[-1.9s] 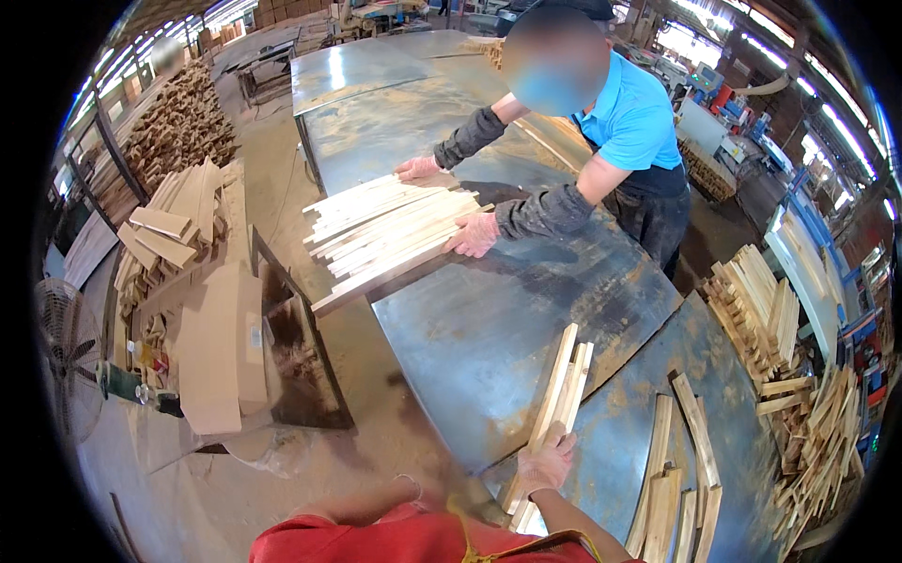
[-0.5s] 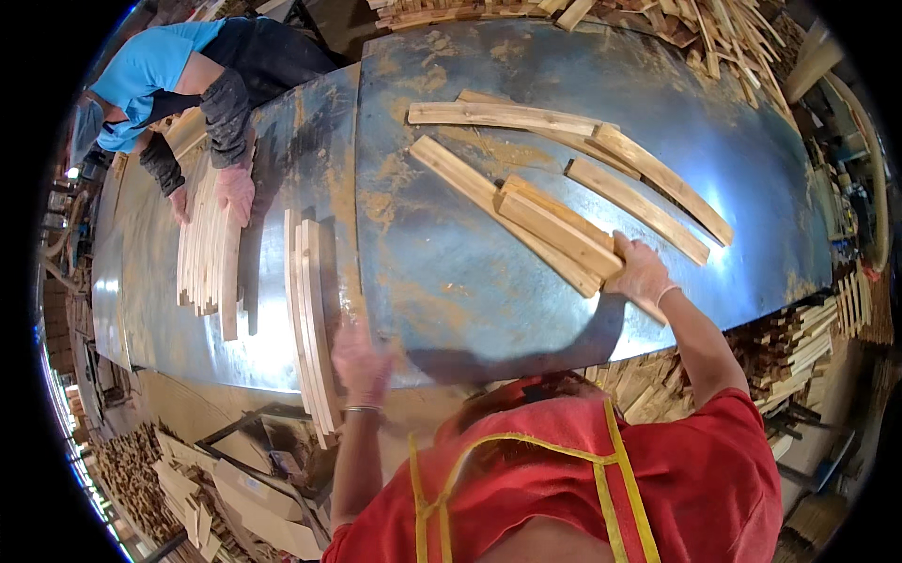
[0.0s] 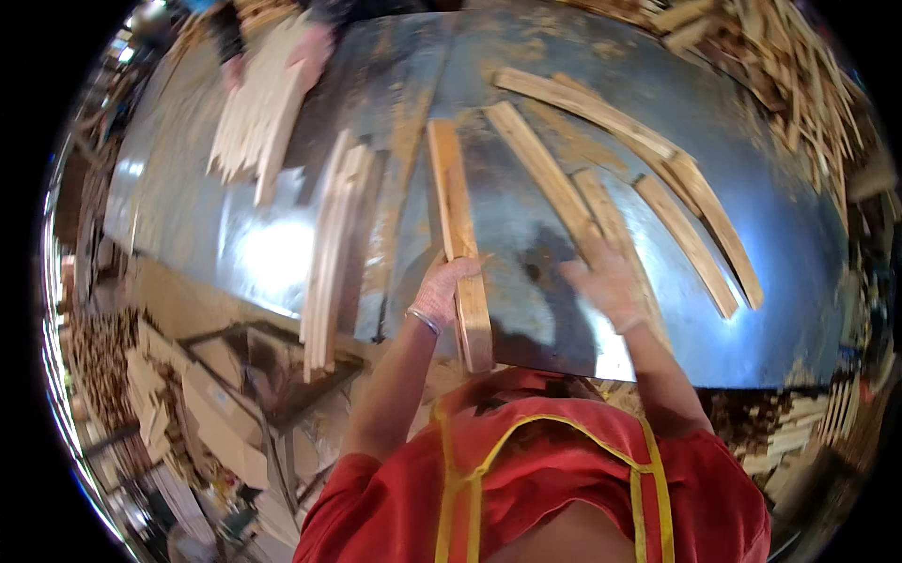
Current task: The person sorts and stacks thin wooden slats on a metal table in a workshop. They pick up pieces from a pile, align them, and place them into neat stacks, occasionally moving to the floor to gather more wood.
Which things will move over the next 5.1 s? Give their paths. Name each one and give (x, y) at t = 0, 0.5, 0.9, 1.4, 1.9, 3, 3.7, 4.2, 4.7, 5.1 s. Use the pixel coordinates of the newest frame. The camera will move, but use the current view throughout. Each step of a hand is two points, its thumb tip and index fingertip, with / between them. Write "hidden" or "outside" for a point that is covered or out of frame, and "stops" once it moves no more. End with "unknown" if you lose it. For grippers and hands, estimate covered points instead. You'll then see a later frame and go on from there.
wooden slat: (459, 239) (345, 256) (347, 272) (347, 272) hidden hidden hidden hidden hidden hidden
wooden slat: (617, 251) (633, 226) (393, 263) (357, 263) (357, 263) hidden hidden hidden hidden hidden
wooden slat: (550, 180) (550, 180) (550, 180) (555, 182) (487, 199) (330, 303) hidden hidden hidden hidden
long wooden slat: (589, 108) (589, 108) (589, 108) (589, 108) (566, 105) (377, 247) (377, 256) (377, 256) hidden hidden
wooden slat: (627, 137) (627, 137) (627, 137) (627, 137) (586, 100) (415, 229) (438, 244) (409, 238) (394, 230) (421, 259)
wooden slat: (720, 228) (720, 228) (720, 228) (720, 228) (720, 228) (720, 228) (669, 232) (535, 217) (395, 270) (393, 278)
brownish wooden slat: (688, 243) (688, 243) (688, 243) (688, 243) (688, 243) (688, 243) (671, 214) (511, 214) (474, 241) (441, 266)
left hand: (478, 265)/(473, 252) (354, 305)/(324, 278) (316, 305)/(311, 300) (404, 317)/(379, 284) (488, 299)/(484, 287) (371, 372)/(380, 355) (427, 331)/(429, 325) (419, 338)/(421, 330) (418, 350)/(420, 334) (325, 378)/(344, 379)
right hand: (571, 266)/(583, 238) (656, 300)/(676, 270) (398, 286)/(414, 273) (581, 247)/(601, 219) (628, 151)/(628, 126) (401, 305)/(418, 293) (693, 258)/(700, 218) (521, 212)/(519, 210) (400, 262)/(408, 241) (456, 271)/(478, 241)

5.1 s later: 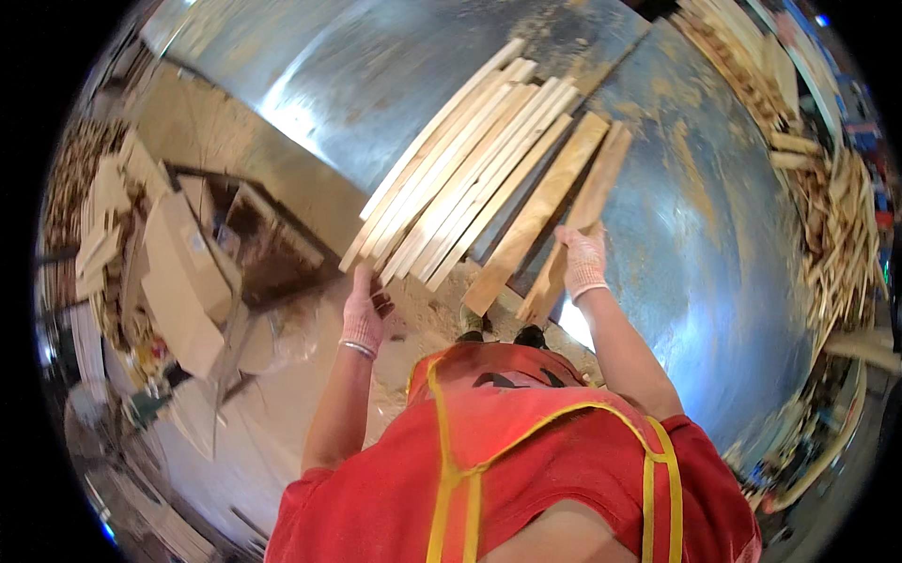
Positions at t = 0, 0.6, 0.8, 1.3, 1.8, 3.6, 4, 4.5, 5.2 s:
bundle of pale wooden slats: (454, 166) (454, 166) (454, 166) (454, 166) (454, 166) (537, 134) (703, 66) (597, 216) (597, 216)
wooden slat: (537, 211) (537, 211) (537, 211) (537, 211) (537, 211) (578, 169) (593, 202) (607, 240) (607, 240)
brownish wooden slat: (581, 218) (608, 232) (649, 254) (703, 347) (716, 352) (715, 318) stops
left hand: (362, 267)/(378, 278) (390, 238)/(407, 208) (453, 247)/(475, 219) (619, 324)/(610, 310) (639, 258)/(636, 212) (496, 103)/(482, 86) (614, 82)/(603, 46) (495, 199)/(515, 177) (596, 166)/(603, 145)
right hand: (564, 228)/(589, 214) (585, 245)/(595, 227) (610, 271)/(624, 249) (662, 343)/(675, 345) (675, 360)/(696, 354) (556, 152)/(569, 136) (694, 158)/(740, 130) (622, 305)/(639, 275) (639, 334)/(670, 334)

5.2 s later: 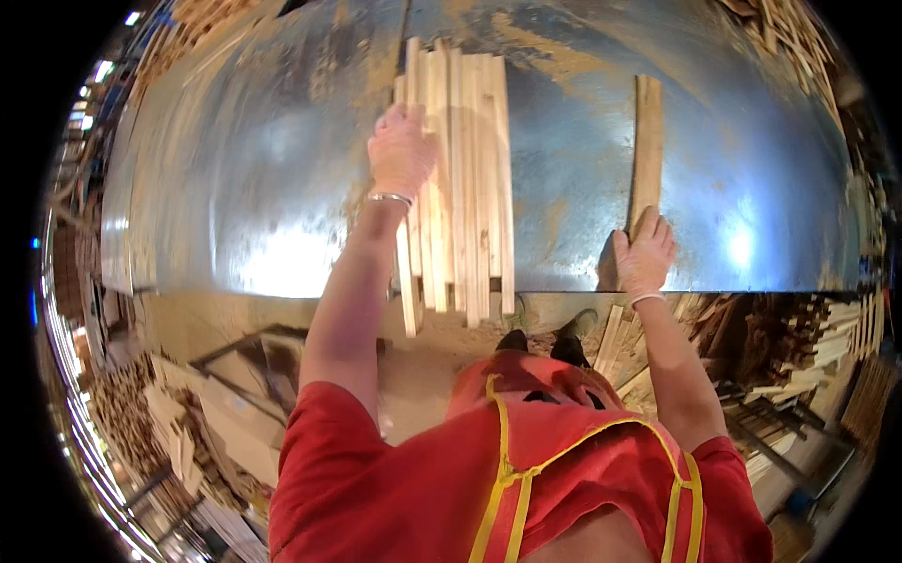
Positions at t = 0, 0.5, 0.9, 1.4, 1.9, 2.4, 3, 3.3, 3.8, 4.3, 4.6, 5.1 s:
brownish wooden slat: (645, 169) (657, 147) (679, 187) (702, 280) (798, 400) (798, 418) (805, 382) hidden hidden hidden hidden hidden
thin pale wooden slat: (404, 204) (395, 171) (387, 142) (665, 225) (777, 344) (787, 418) (787, 385) (765, 389) stops
left hand: (429, 135)/(420, 114) (429, 54)/(414, 46) (397, 72)/(395, 66) (679, 209)/(655, 196) (800, 366)/(793, 325) (641, 403)/(641, 382) (684, 419)/(672, 407) (673, 425)/(660, 420) (652, 432)/(643, 434) (647, 363)/(648, 362) (649, 383)/(653, 375) (670, 371)/(665, 369)
right hand: (621, 234)/(655, 209) (612, 241)/(635, 222) (605, 226)/(635, 208) (628, 360)/(648, 303) (713, 426)/(737, 406) (774, 416)/(779, 420) (776, 398)/(770, 394) (676, 465)/(679, 451) (648, 493)/(641, 487) (697, 371)/(698, 373) (702, 358)/(705, 358) (668, 378)/(670, 369)

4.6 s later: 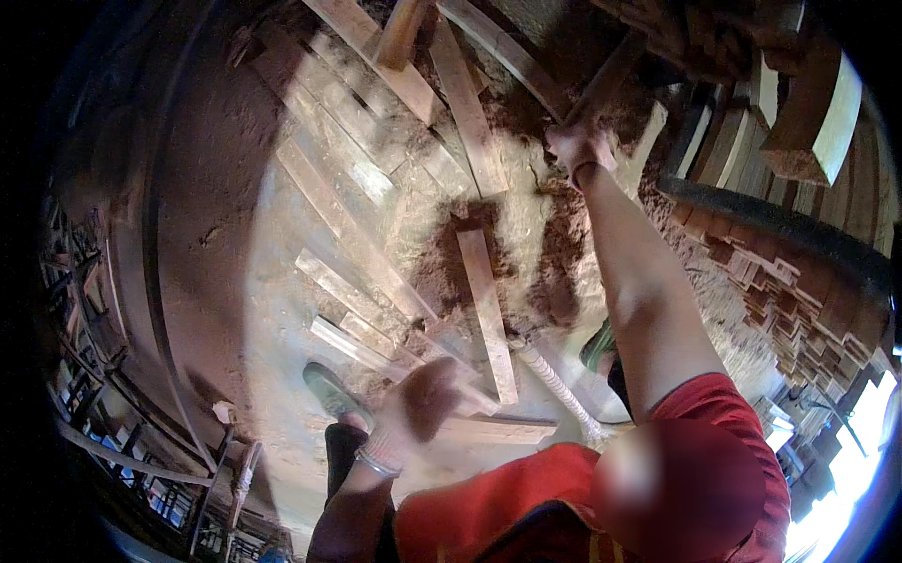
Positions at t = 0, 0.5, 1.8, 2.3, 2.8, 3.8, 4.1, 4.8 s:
dusty brown slat: (603, 80) (463, 248) hidden hidden hidden hidden hidden hidden
orange-brown slat: (400, 31) (400, 31) (400, 31) (397, 26) (336, 166) (269, 277) (271, 297) (270, 361)
long dusty slat: (378, 53) (378, 53) (378, 53) (378, 53) (325, 161) hidden hidden hidden
dusty wooden slat: (507, 53) (507, 53) (507, 53) (509, 76) (511, 45) (284, 252) (283, 281) (286, 344)
left hand: (449, 400)/(450, 367) (436, 361)/(440, 347) (387, 312)/(373, 274) (393, 59)/(370, 54) (343, 268)/(328, 257) (319, 302)/(310, 306) (320, 288)/(301, 295) (366, 347)/(326, 344)
right hand: (562, 132)/(572, 119) (470, 353)/(464, 319) unknown

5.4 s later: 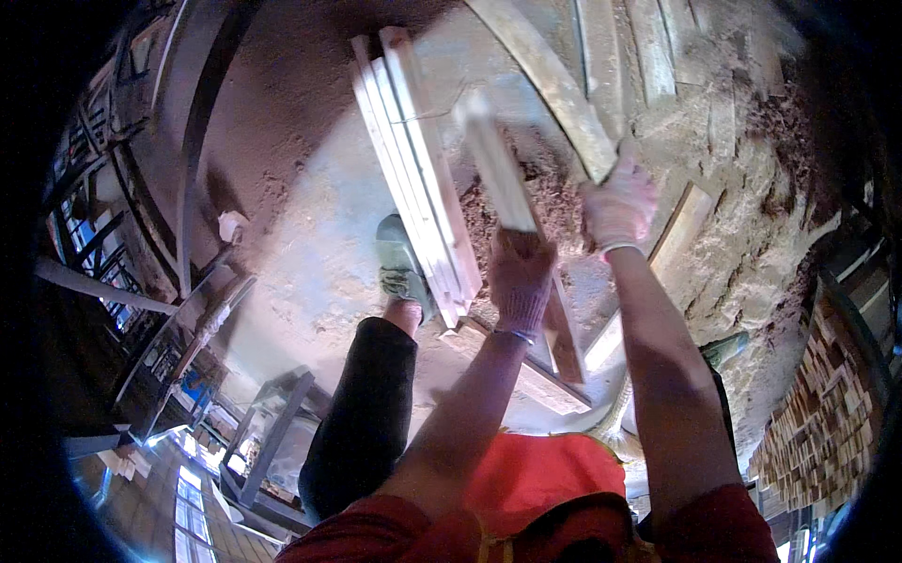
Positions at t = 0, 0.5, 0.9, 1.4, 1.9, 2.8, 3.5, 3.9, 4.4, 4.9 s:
dusty wooden slat: (519, 232) (381, 170) hidden hidden hidden hidden hidden hidden hidden hidden
dusty wooden slat: (552, 91) (446, 133) (443, 139) hidden hidden hidden hidden hidden hidden hidden
bundle of dusty slats: (414, 180) (414, 180) (414, 150) (421, 167) (417, 136) (426, 129) (429, 127) (431, 126) (423, 140) (425, 135)
dusty wooden slat: (653, 49) (653, 49) (653, 49) (652, 18) (459, 123) (450, 82) hidden hidden hidden hidden
dusty wooden slat: hidden hidden (772, 52) (772, 52) (772, 52) (772, 52) (772, 52) (754, 18) (769, 47) (690, 27)
dusty wooden slat: hidden hidden hidden hidden hidden (732, 97) outside outside outside outside
left hand: (546, 243)/(504, 214) (372, 169)/(378, 161) (439, 193)/(388, 179) (453, 205)/(392, 177) (473, 183)/(433, 142) (481, 163)/(436, 126) (467, 167)/(434, 135) (473, 154)/(438, 128) (472, 159)/(433, 131) (485, 165)/(441, 125)
right hand: (590, 184)/(635, 147) (489, 265)/(501, 201) (462, 227)/(480, 172) (666, 89)/(695, 62) (487, 238)/(494, 208) (527, 193)/(524, 160) (739, 91)/(756, 75) (746, 82)/(773, 70) (773, 82)/(749, 72) (638, 125)/(648, 106)

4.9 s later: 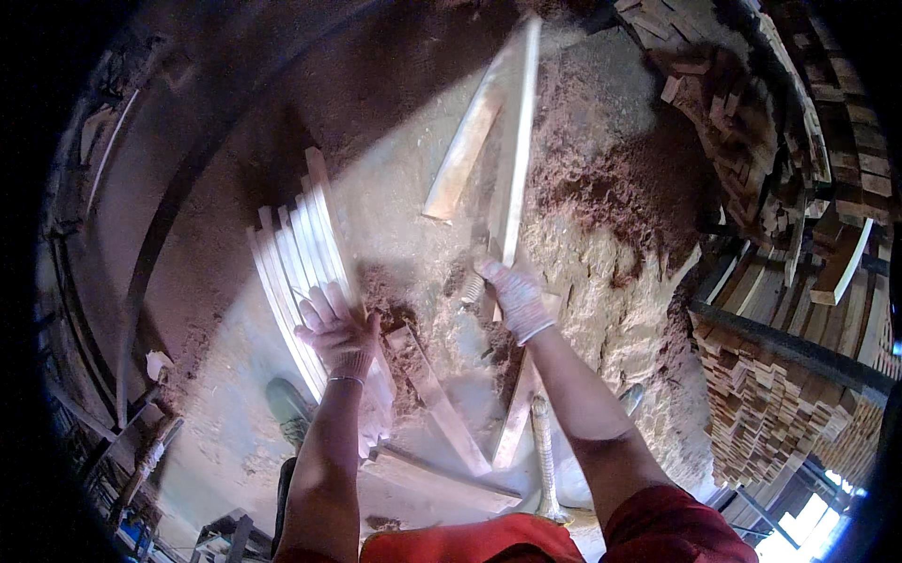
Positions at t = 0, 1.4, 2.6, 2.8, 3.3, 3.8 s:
bundle of dusty slats: (317, 296) (321, 323) stops
dusty wooden slat: (516, 162) (537, 298) hidden hidden hidden hidden
flat wooden slat: (519, 394) (519, 394) (423, 360) (358, 311) (386, 357) (386, 357)
dusty wooden slat: (438, 401) (432, 393) (378, 296) (286, 330) (300, 377) (280, 353)
left hand: (368, 315)/(329, 284) (449, 400)/(403, 402) (418, 372)/(388, 321) (302, 361)/(294, 340) (292, 347)/(273, 341) (412, 479)/(413, 479)
right hand: (481, 261)/(491, 239) (516, 394)/(541, 369) (415, 392)/(421, 342) (361, 335)/(369, 295) (412, 390)/(415, 364) (424, 483)/(424, 459)

